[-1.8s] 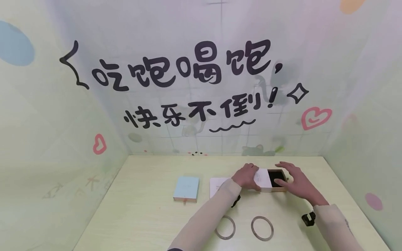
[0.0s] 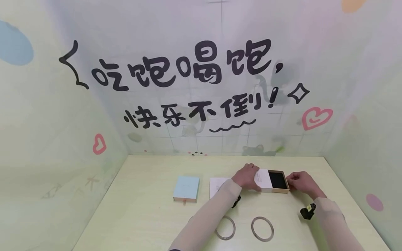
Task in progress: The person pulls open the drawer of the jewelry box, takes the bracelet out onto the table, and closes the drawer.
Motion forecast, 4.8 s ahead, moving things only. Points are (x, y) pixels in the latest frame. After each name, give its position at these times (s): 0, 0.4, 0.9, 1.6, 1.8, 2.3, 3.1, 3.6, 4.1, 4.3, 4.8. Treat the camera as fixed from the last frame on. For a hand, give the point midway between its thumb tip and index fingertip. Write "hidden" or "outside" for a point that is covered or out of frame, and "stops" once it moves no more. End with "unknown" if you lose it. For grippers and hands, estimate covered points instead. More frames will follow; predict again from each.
right hand: (282, 181) (280, 181) (273, 181) (264, 180) (264, 181) (263, 172) (258, 175) (260, 178) (263, 185) (263, 187) (262, 191)

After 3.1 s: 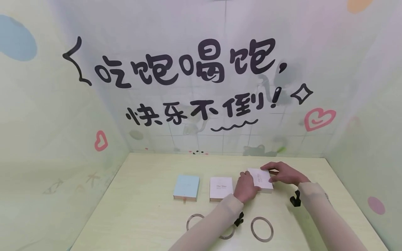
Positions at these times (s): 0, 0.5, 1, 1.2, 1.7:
right hand: (259, 175) (261, 178) (263, 186) (263, 188) (262, 192)

